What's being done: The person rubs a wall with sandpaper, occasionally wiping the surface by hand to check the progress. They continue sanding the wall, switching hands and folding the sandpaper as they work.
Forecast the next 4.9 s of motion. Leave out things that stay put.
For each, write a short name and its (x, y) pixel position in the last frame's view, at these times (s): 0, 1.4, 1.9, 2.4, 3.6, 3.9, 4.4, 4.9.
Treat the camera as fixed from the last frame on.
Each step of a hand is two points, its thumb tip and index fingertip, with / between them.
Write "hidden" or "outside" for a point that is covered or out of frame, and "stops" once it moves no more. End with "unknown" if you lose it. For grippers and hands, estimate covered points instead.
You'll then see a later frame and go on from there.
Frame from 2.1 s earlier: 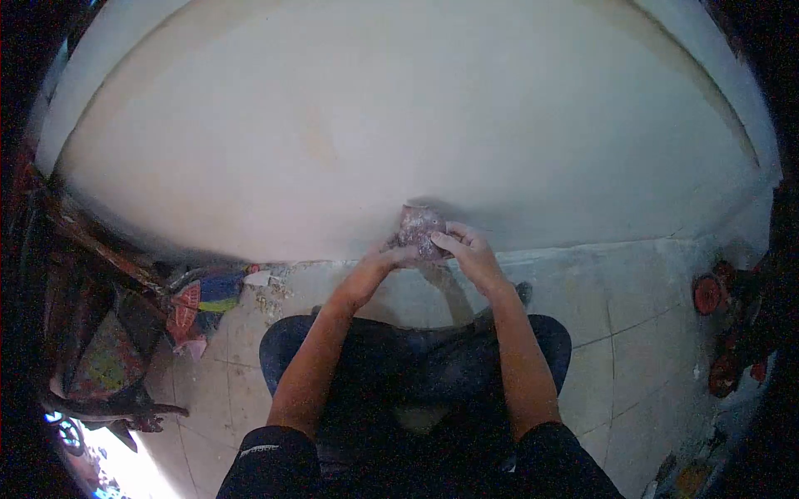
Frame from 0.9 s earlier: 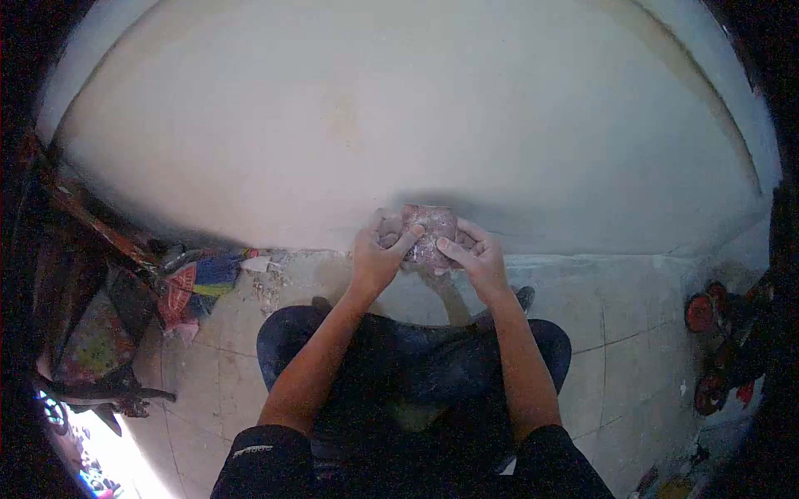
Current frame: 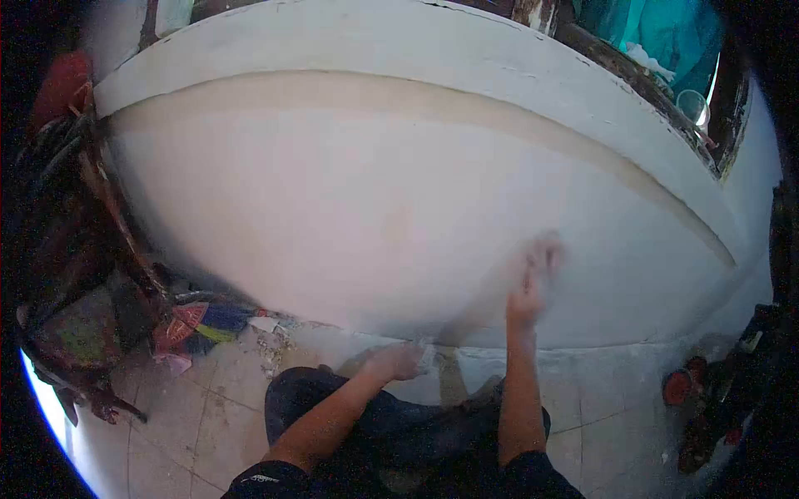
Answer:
folded reddish sandpaper: (546, 252) (577, 256) (587, 255) (572, 259) (543, 263) (515, 269) (536, 277) (590, 279)
left hand: (427, 371)/(426, 336) (419, 377)/(421, 356) (424, 382)/(425, 362) (424, 377)/(425, 362) (418, 381)/(417, 366) (425, 379)/(424, 364) stops
right hand: (528, 262)/(541, 241) (551, 264)/(557, 247) (562, 267)/(566, 254) (552, 262)/(564, 251) (517, 274)/(527, 254) (495, 281)/(503, 261) (512, 282)/(528, 264) (568, 275)/(578, 263)

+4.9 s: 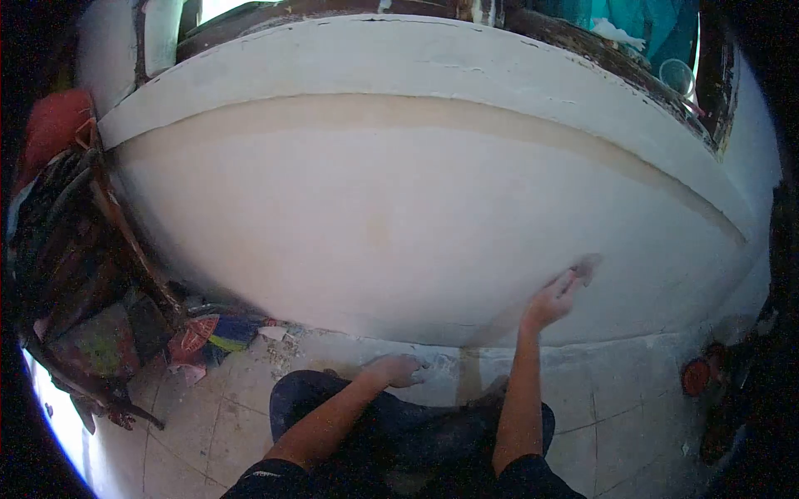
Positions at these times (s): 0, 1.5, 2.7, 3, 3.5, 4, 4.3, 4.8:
folded reddish sandpaper: (583, 269) (533, 266) (568, 245) (525, 261) (556, 251) (573, 250) (556, 249) (563, 251)
left hand: (423, 378)/(424, 363) outside (426, 386)/(423, 364) (442, 381)/(431, 372) (433, 386)/(421, 374) (423, 385)/(419, 376) (419, 382)/(417, 373) (418, 381)/(416, 374)
right hand: (559, 268)/(570, 254) (513, 276)/(521, 256) (543, 256)/(552, 233) (512, 273)/(516, 253) (537, 264)/(544, 241) (551, 264)/(562, 249) (535, 264)/(551, 247) (545, 264)/(558, 248)

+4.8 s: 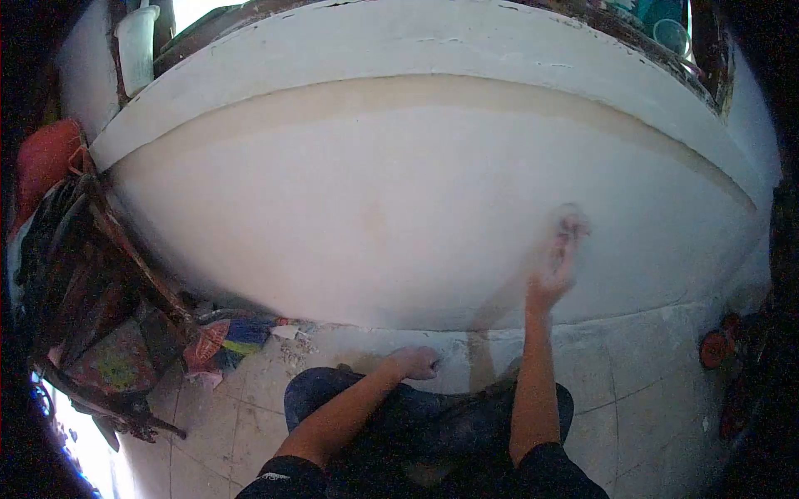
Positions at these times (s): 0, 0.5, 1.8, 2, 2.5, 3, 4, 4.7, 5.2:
folded reddish sandpaper: (571, 226) (589, 225) (561, 232) (532, 260) (532, 258) (555, 261) (571, 251) (568, 251) (563, 250)
right hand: (553, 241)/(566, 223) (565, 238)/(568, 228) (536, 251)/(549, 223) (516, 275)/(525, 251) (513, 267)/(523, 247) (535, 268)/(548, 249) (551, 262)/(562, 239) stops

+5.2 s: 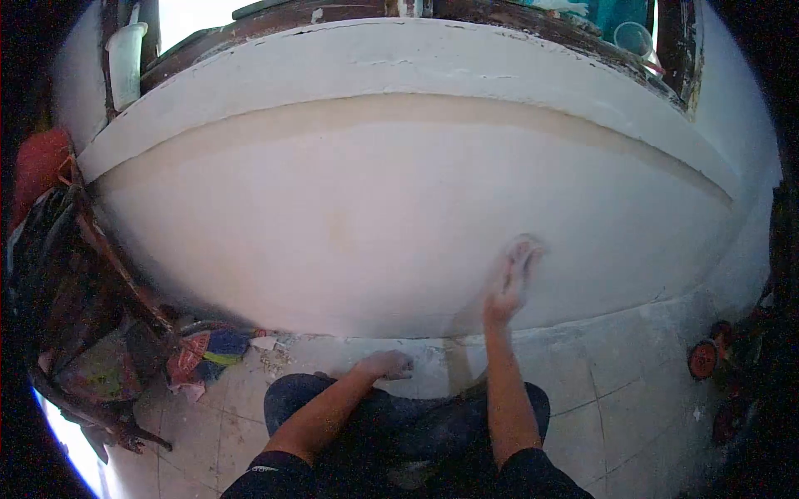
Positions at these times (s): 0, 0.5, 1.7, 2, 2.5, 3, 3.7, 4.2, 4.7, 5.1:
folded reddish sandpaper: (524, 252) (514, 252) (484, 235) (523, 258) (520, 253) (532, 241) (493, 249) (486, 252) (494, 257) (525, 250)
right hand: (509, 265)/(520, 243) (495, 264)/(501, 243) (473, 255)/(474, 230) (507, 264)/(516, 247) (505, 262)/(513, 244) (523, 248)/(532, 232) (479, 256)/(485, 235) (472, 259)/(479, 238) (474, 261)/(480, 240) (505, 253)/(514, 234)

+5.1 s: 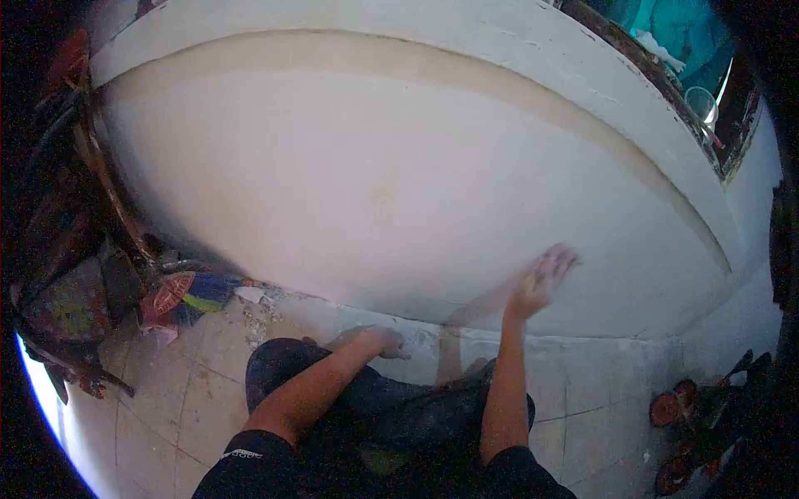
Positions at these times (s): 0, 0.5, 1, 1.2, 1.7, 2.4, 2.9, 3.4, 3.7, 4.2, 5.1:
folded reddish sandpaper: (558, 262) (559, 259) (566, 257) (513, 261) (537, 262) (536, 238) (496, 252) (504, 259) (551, 238) (538, 235) (492, 251)
left hand: (410, 356)/(395, 345) (393, 355)/(392, 346) (396, 349)/(392, 344) (398, 351)/(395, 344) (400, 357)/(395, 347) (402, 351)/(398, 344) stops
right hand: (539, 259)/(551, 243) (542, 255)/(556, 239) (547, 253)/(561, 235) (502, 265)/(509, 245) (522, 264)/(538, 248) (521, 246)/(528, 226) (489, 263)/(498, 242) (491, 265)/(497, 247) (517, 240)/(533, 219) (514, 244)/(514, 217) (476, 261)/(476, 236)

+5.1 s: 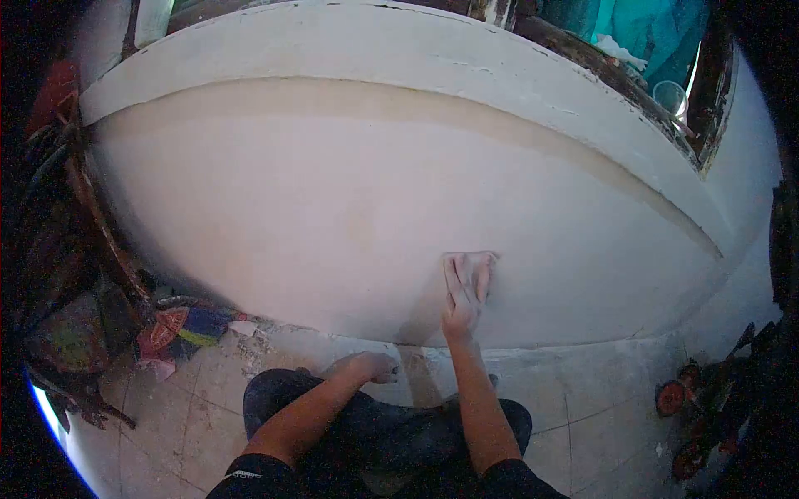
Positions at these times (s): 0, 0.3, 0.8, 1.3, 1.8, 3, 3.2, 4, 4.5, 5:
folded reddish sandpaper: (469, 272) (531, 271) (528, 254) (522, 244) (506, 236) (541, 209) (497, 253) (517, 184) (529, 183) (513, 214)
right hand: (455, 283)/(452, 259) (514, 274)/(525, 252) (508, 264)/(513, 238) (504, 251)/(509, 227) (489, 246)/(490, 219) (517, 215)/(527, 187) (475, 260)/(481, 234) (493, 194)/(495, 162) (503, 193)/(507, 159) (487, 223)/(494, 195)

